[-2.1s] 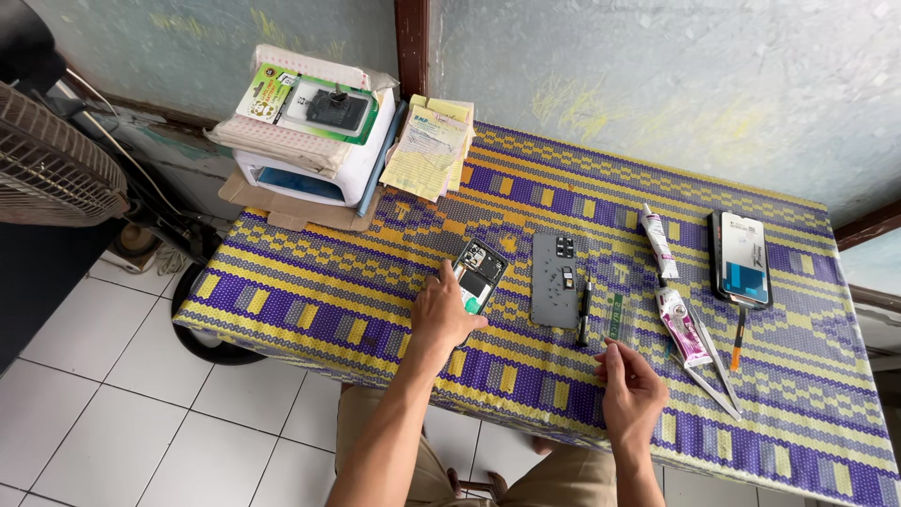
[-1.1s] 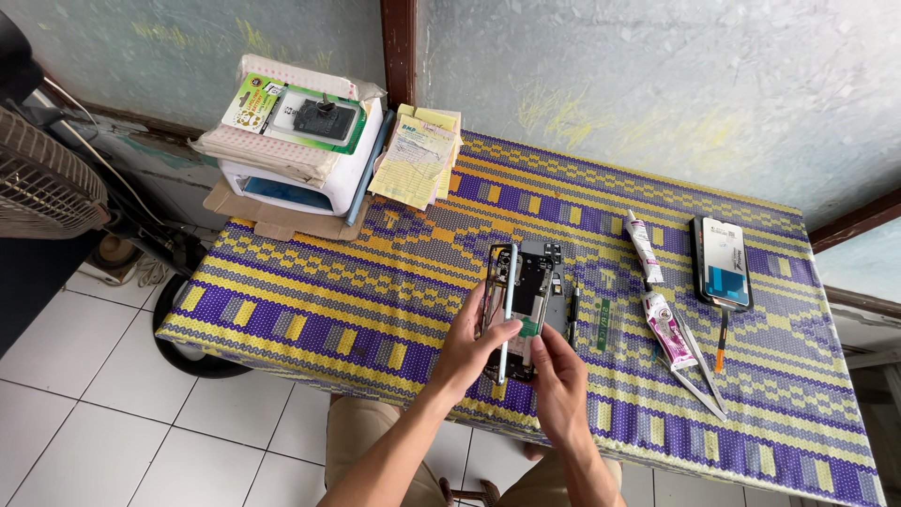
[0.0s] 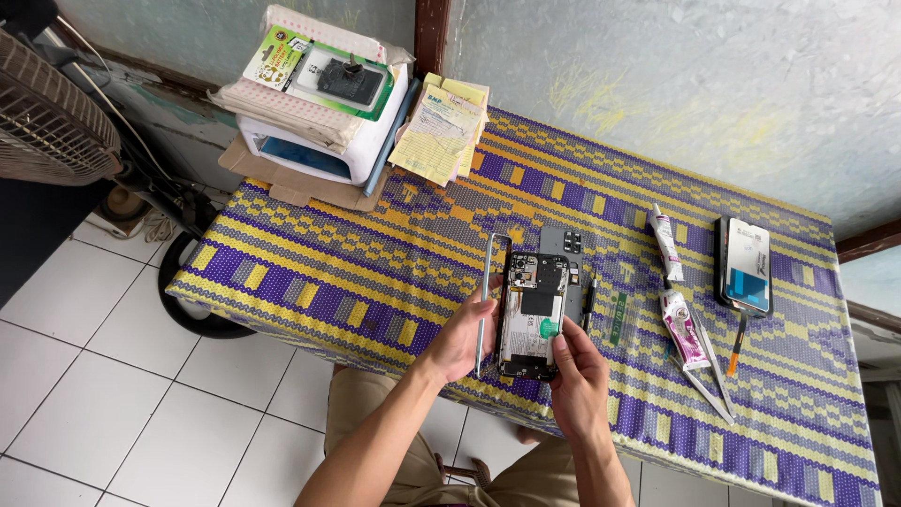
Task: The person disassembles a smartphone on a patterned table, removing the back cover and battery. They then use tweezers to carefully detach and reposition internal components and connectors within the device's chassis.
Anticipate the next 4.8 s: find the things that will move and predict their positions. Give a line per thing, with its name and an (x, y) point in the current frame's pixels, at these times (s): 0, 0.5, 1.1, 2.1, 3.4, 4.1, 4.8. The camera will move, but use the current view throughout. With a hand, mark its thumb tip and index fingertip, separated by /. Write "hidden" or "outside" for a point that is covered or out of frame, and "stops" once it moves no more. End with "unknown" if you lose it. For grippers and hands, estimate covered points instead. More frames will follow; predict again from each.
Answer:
phone outer frame: (491, 307) (494, 319) (490, 320) (486, 313) (489, 317) (490, 320) (468, 304)
black motherboard cover plate: (538, 277) (536, 281) (540, 285) (542, 281) (538, 283) (558, 273) (590, 228)
phone battery with green tab: (529, 332) (528, 334) (537, 339) (532, 335) (535, 344) (537, 339) (525, 310)
left hand: (494, 312)/(512, 286) (491, 304)/(525, 285) (482, 289)/(539, 299) (476, 284)/(538, 292) (486, 283)/(537, 286) (491, 284)/(532, 289) (441, 269)/(508, 276)
right hand: (559, 348)/(558, 322) (556, 350)/(554, 323) (564, 354)/(571, 328) (549, 326)/(545, 324) (553, 319)/(547, 303) (569, 292)/(560, 273) (598, 245)/(596, 247)

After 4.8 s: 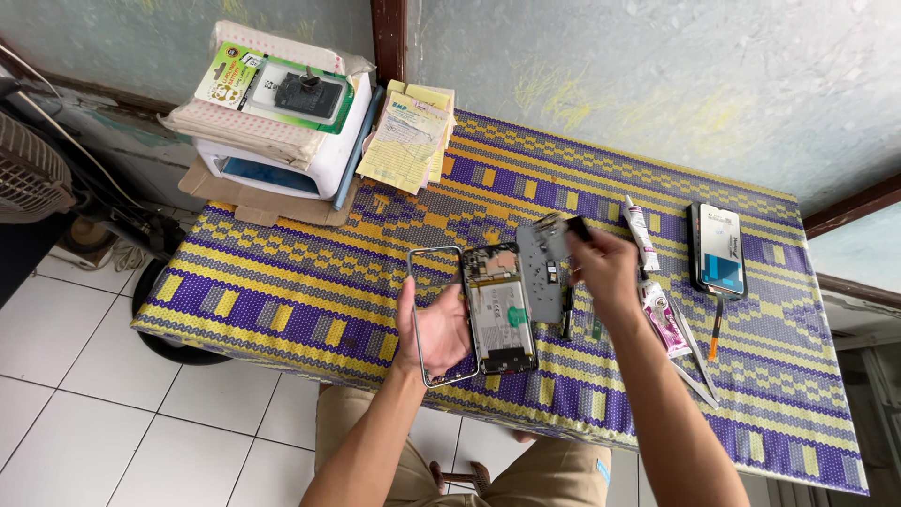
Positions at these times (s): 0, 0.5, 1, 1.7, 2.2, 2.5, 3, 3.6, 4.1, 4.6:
smartphone chassis: (498, 308) (499, 308) (508, 314) (509, 317) (504, 318) (504, 320) (502, 316) (505, 310) (523, 307) (532, 307)
phone outer frame: (442, 315) (443, 317) (456, 323) (463, 325) (464, 327) (465, 328) (460, 323) (458, 322) (448, 316) (410, 272)
black motherboard cover plate: (560, 227) (482, 243) stops
phone battery with green tab: (500, 317) (500, 316) (508, 322) (511, 326) (504, 331) (504, 332) (502, 326) (507, 319) (521, 314) (530, 314)
left hand: (412, 282)/(480, 284) (409, 286)/(465, 291) (432, 294)/(489, 287) (445, 305)/(501, 277) (451, 308)/(498, 279) (455, 311)/(498, 280) (448, 297)/(497, 283) (436, 294)/(486, 273) (424, 282)/(479, 261) (432, 246)/(439, 243)
right hand: (570, 243)/(569, 245) (521, 249)/(499, 250) (531, 304)/(528, 294) (524, 300)/(525, 295) (497, 303)/(495, 299) (499, 302)/(496, 297) (501, 296)/(496, 289) (522, 340)/(533, 310) (535, 341)/(542, 314) (544, 340)/(549, 315)

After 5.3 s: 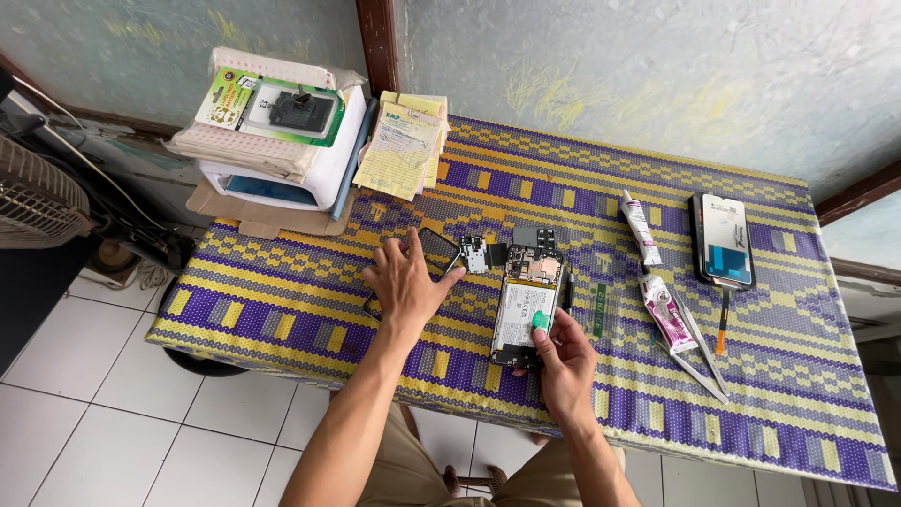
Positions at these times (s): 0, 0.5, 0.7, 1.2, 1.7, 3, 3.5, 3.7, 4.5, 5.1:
smartphone chassis: (527, 307) (525, 307) (518, 312) (502, 317) (485, 300) (517, 312) (513, 313) (513, 315) stops
phone battery with green tab: (525, 315) (524, 315) (516, 322) (503, 332) (491, 307) (518, 308) (513, 309) (513, 311) stops
left hand: (465, 279)/(411, 237) (469, 263)/(441, 230) (502, 307)/(509, 261) (517, 314)/(525, 265) (474, 270)/(483, 242) (525, 300)/(523, 253) (519, 300)/(518, 258) (519, 301)/(520, 262) (519, 300)/(521, 264) (529, 308)/(529, 266)
right hand: (540, 341)/(544, 314) (539, 342)/(544, 315) (531, 344)/(535, 314) (522, 349)/(525, 332) (537, 345)/(530, 321) (535, 288)/(535, 270) (531, 293)/(532, 277) (528, 288)/(527, 279) (529, 291)/(536, 264) (538, 287)/(542, 290)

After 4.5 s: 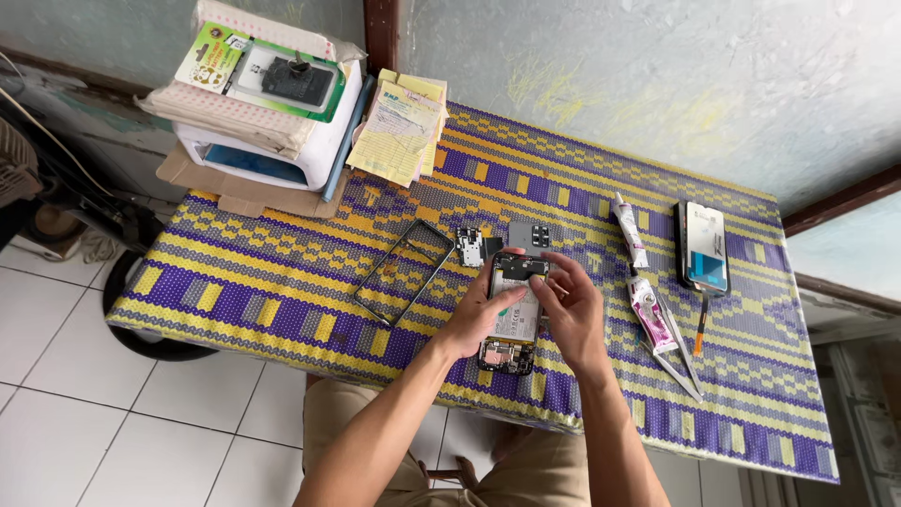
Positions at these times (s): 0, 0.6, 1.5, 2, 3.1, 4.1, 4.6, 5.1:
smartphone chassis: (514, 314) (516, 318) (510, 312) (501, 297) (528, 287) (514, 280) stops
phone battery with green tab: (515, 310) (519, 313) (510, 303) (502, 287) (533, 277) (515, 276) stops
left hand: (525, 297)/(527, 261) (535, 305)/(536, 263) (503, 269)/(526, 258) (486, 264)/(497, 253) (516, 266)/(529, 246) (499, 249)/(511, 235) (503, 252)/(508, 232) (536, 272)/(510, 238)
right hand: (534, 288)/(542, 262) (542, 285)/(544, 287) (541, 297)/(539, 279) (495, 325)/(502, 304) (511, 316)/(519, 310) (506, 318)/(511, 324) (509, 316)/(510, 321) (509, 313)/(514, 310)

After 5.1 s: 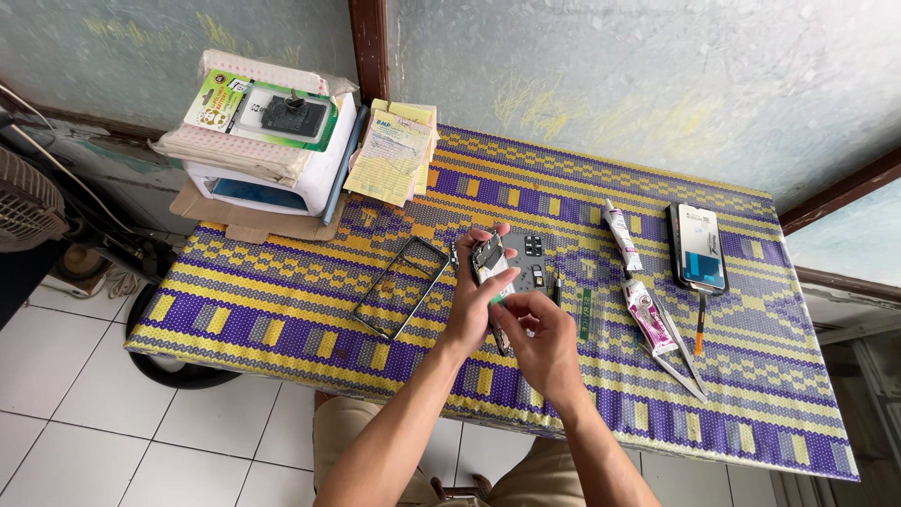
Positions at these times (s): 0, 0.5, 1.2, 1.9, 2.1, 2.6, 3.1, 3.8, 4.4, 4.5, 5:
smartphone chassis: (494, 289) (496, 293) (498, 294) (509, 301) (515, 301) (515, 303) (514, 304) (516, 322) (505, 316) stops
phone battery with green tab: (496, 279) (498, 283) (500, 283) (512, 284) (515, 286) (520, 289) (518, 294) (517, 313) (510, 306) stops
left hand: (517, 278)/(492, 248) (512, 291)/(490, 250) (512, 302)/(492, 252) (511, 301)/(510, 257) (497, 273)/(527, 243) (532, 345)/(535, 254) (521, 344)/(533, 260) (529, 345)/(535, 261) (519, 325)/(541, 269) (516, 327)/(541, 276) (510, 334)/(534, 296)
right hand: (496, 319)/(501, 315) (503, 319)/(495, 319) (505, 317)/(499, 319) (498, 328)/(508, 336) (504, 320)/(507, 337) (513, 308)/(516, 329) (524, 296)/(517, 334) (502, 313)/(527, 351) (500, 302)/(504, 341) (499, 302)/(503, 340) (502, 307)/(510, 348)

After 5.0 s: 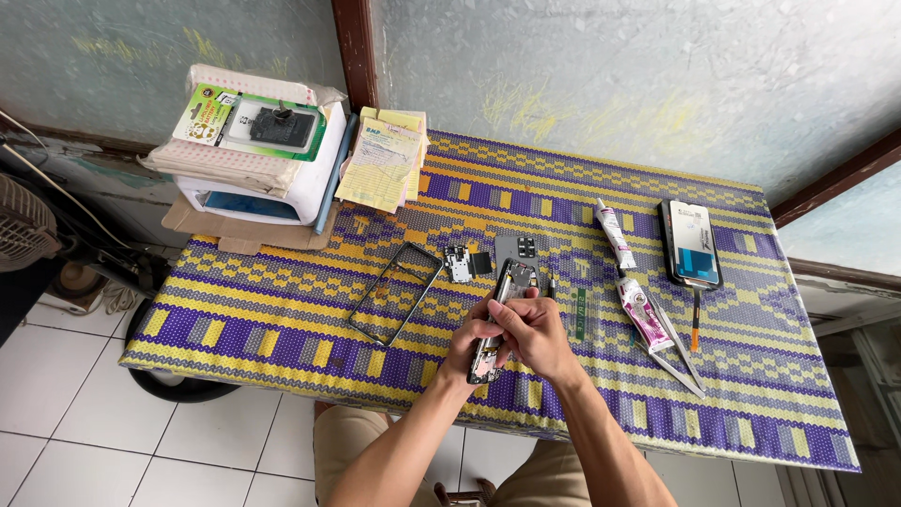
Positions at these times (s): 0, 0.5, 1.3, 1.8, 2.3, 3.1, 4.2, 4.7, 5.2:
smartphone chassis: (498, 320) (481, 313) (489, 316) (509, 292) (494, 287) (500, 283) (494, 291) (484, 277) (497, 278)
phone battery with green tab: (503, 310) (497, 303) (524, 293) (503, 297) (501, 308) (504, 303) (484, 354) (503, 322) (508, 317)
left hand: (502, 337)/(525, 298) (477, 317)/(507, 307) (513, 323)/(501, 299) (414, 281)/(512, 277) (479, 288)/(507, 287) (515, 308)/(526, 312) (451, 311)/(532, 301) (454, 285)/(509, 288) (472, 281)/(517, 288)
right hand: (491, 310)/(501, 350) (491, 303)/(513, 347) (542, 314)/(545, 274) (532, 305)/(514, 313) (528, 315)/(536, 270) (494, 331)/(493, 320) (477, 365)/(483, 340) (497, 328)/(490, 315) (496, 324)/(488, 308)

